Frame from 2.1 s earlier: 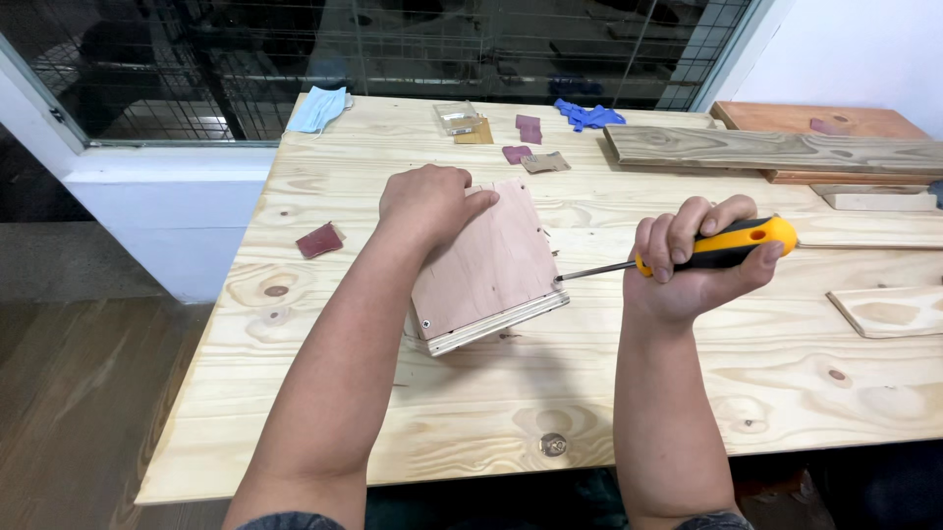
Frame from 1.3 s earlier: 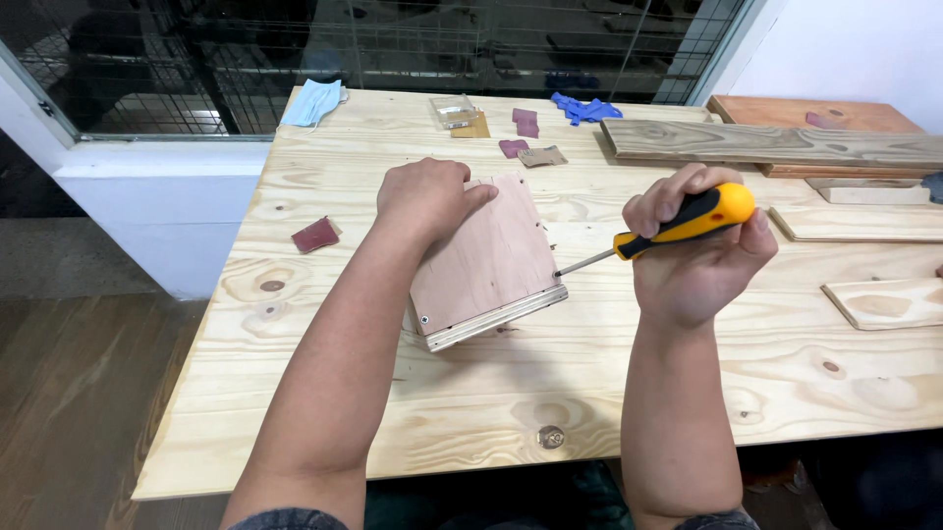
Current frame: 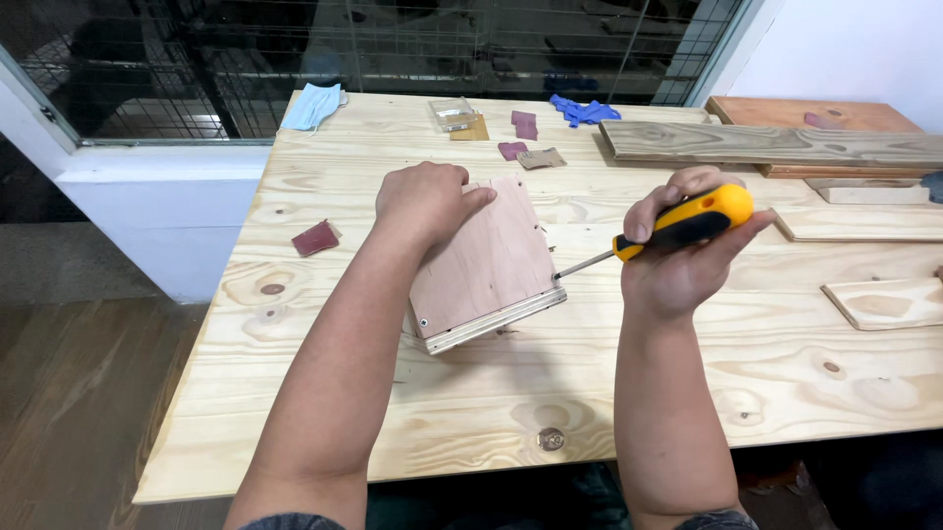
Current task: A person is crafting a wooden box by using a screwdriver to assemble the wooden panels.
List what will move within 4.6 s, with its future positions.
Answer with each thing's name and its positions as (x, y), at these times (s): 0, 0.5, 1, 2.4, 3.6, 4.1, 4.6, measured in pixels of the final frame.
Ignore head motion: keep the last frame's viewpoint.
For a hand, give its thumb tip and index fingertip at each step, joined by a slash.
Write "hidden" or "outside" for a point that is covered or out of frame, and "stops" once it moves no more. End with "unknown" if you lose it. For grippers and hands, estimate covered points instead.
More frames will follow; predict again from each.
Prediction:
plywood box: (479, 262) (479, 261) (484, 272) (499, 285) (478, 273) stops
yellow and black screwdriver: (654, 237) (654, 237) (674, 278) (609, 452) (595, 409) stops
small metal screw: (554, 277) (554, 277) (559, 291) (561, 363) (550, 329) stops
left hand: (491, 188)/(455, 206) (489, 187)/(454, 207) (509, 217)/(461, 215) (558, 334)/(530, 330) (601, 402)/(581, 410) (598, 397)/(590, 406) (604, 397)/(595, 404)
right hand: (772, 220)/(687, 196) (766, 222)/(694, 198) (786, 279)/(707, 253) (626, 486)/(619, 459) (600, 448)/(605, 440) (633, 448)/(616, 448) (642, 453)/(624, 454)

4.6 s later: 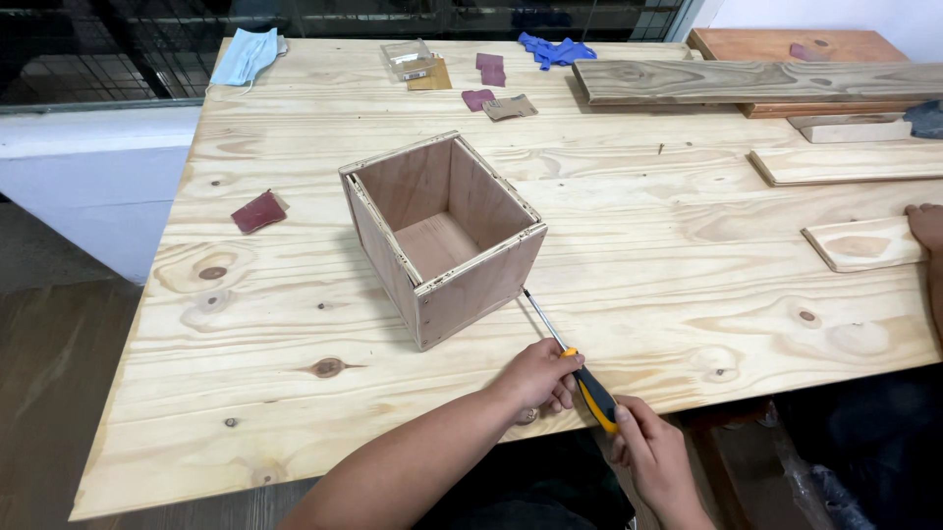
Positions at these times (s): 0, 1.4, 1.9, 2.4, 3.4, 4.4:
right hand: (620, 410)/(603, 411) (603, 425)/(623, 385) (603, 426)/(619, 391) (614, 417)/(611, 392) (601, 429)/(622, 389) (592, 440)/(643, 377)

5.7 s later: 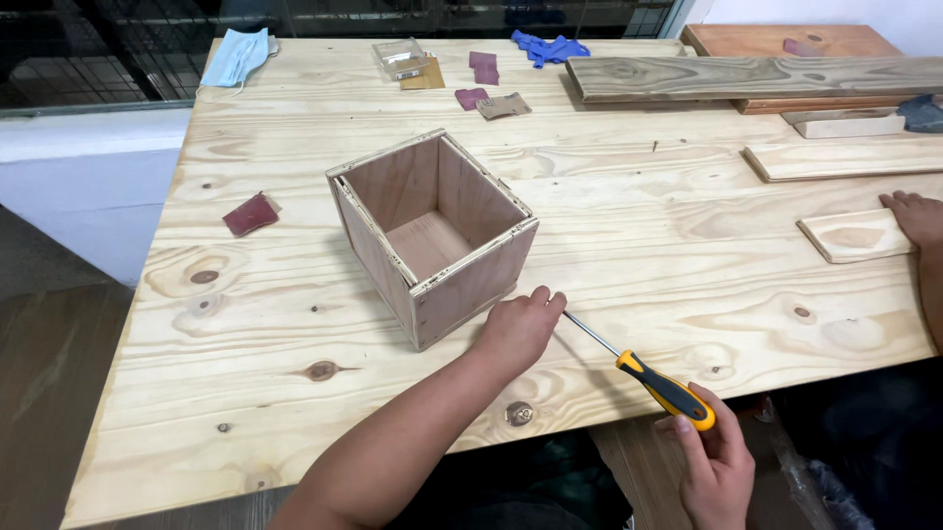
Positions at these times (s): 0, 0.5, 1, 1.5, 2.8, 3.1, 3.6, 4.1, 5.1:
plywood box: (432, 236) (432, 236) (432, 236) (432, 236) (401, 234) stops
yellow and black screwdriver: (638, 370) (659, 369) (662, 367) (738, 353) (554, 353) (553, 351) (555, 351) (565, 335) (557, 336)
left hand: (528, 326)/(552, 310) (557, 264)/(553, 257) (561, 277)/(549, 275) (434, 209)/(464, 197) (451, 245)/(425, 268) (451, 246)/(425, 268) (451, 245)/(425, 268) (451, 245)/(427, 269) (559, 337)/(560, 342)
right hand: (681, 419)/(693, 389) (703, 417)/(719, 390) (711, 414)/(721, 389) (709, 419)/(703, 383) (576, 372)/(552, 371) (577, 369)/(554, 373) (580, 370)/(552, 371) (587, 353)/(587, 330) (622, 361)/(603, 357)

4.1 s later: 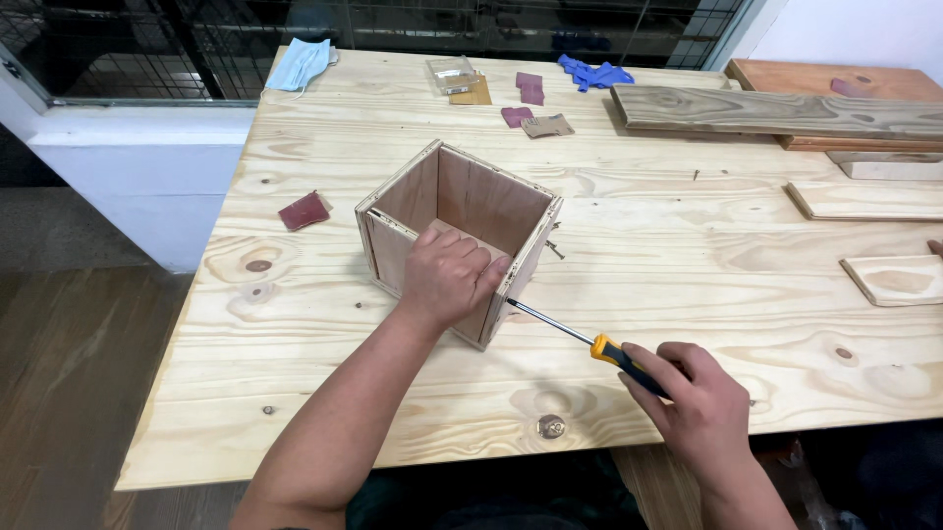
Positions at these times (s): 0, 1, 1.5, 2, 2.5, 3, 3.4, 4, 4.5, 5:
left hand: (506, 253)/(478, 275) (604, 352)/(603, 358) (603, 352)/(606, 354) (603, 346)/(602, 353) (599, 346)/(596, 350) (598, 345)/(596, 345) (598, 343)/(599, 353) (605, 355)/(611, 350) (603, 353)/(603, 354) (608, 356)/(613, 346)
right hand: (629, 371)/(632, 349) (663, 382)/(643, 378) (651, 406)/(655, 370) (654, 412)/(656, 362) (646, 408)/(651, 374) (661, 403)/(653, 356) (646, 403)/(647, 383) (664, 402)/(652, 353) (651, 408)/(656, 375) (663, 406)/(657, 358)

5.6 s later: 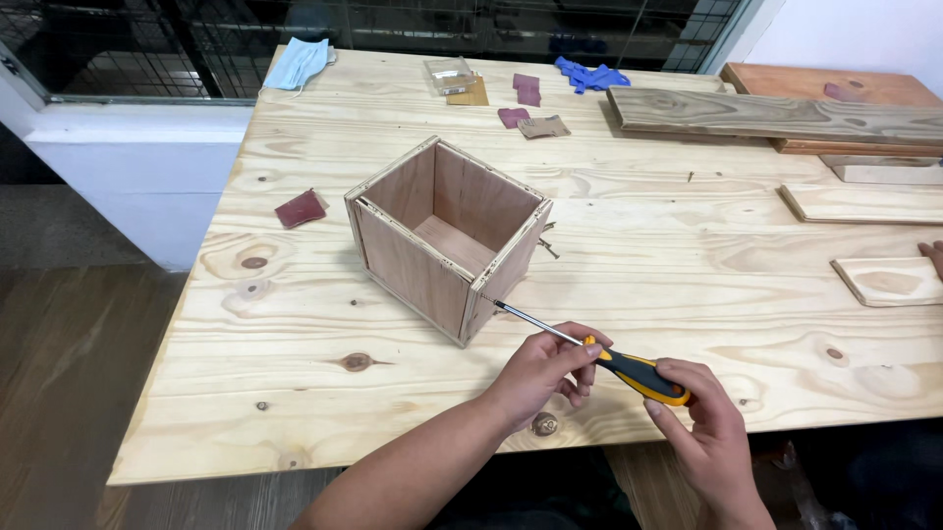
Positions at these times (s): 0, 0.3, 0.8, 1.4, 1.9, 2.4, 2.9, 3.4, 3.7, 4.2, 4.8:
yellow and black screwdriver: (597, 350) (604, 362) (507, 381) (454, 322) (450, 346) (436, 357) (443, 365) (455, 371) (540, 392) (567, 368) (567, 367)
small metal screw: (489, 299) (489, 300) (489, 300) (493, 305) (547, 231) stops
left hand: (598, 346)/(608, 348) (595, 364)/(606, 339) (536, 367)/(528, 390) (492, 309)/(472, 338) (479, 327)/(462, 351) (468, 339)/(453, 362) (472, 347)/(462, 370) (486, 354)/(473, 380) (578, 392)/(559, 399) (485, 281)/(489, 258) (487, 286)/(484, 266)
right hand: (652, 405)/(657, 370) (655, 392)/(636, 370) (587, 374)/(556, 370) (500, 311)/(498, 310) (503, 364)/(504, 337) (498, 455)/(490, 378) (526, 285)/(551, 248) (543, 271)/(559, 220) (555, 421)/(530, 446) (588, 372)/(573, 392) (586, 378)/(579, 374)

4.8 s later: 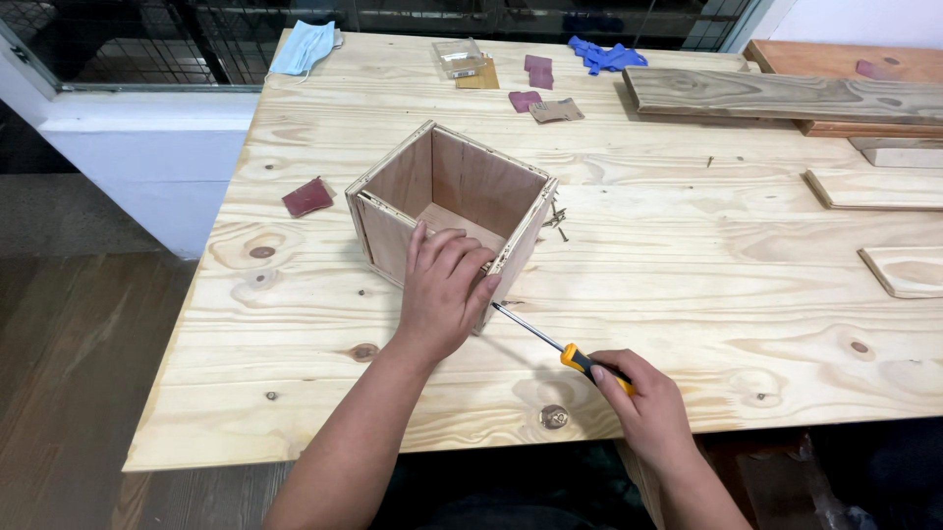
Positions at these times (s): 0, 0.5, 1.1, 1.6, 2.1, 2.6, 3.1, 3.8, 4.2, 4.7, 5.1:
small metal screw: (492, 305) (491, 302) (487, 301) (481, 301) (482, 303) (477, 300) (476, 301) stops
left hand: (495, 277)/(492, 256) (479, 305)/(475, 280) (562, 344)/(560, 358) (570, 351)/(569, 362) (575, 356)/(574, 364) (573, 352)/(573, 362) (569, 351)/(574, 362) (567, 353)/(568, 359) stops
right hand: (596, 371)/(588, 366) (588, 378)/(595, 371) (628, 382)/(590, 390) (595, 408)/(602, 383) (601, 410)/(599, 394) (604, 411)/(609, 385) (605, 412)/(607, 392) (615, 404)/(601, 383) (618, 403)/(606, 382) (611, 407)/(612, 377) (610, 412)/(611, 380)

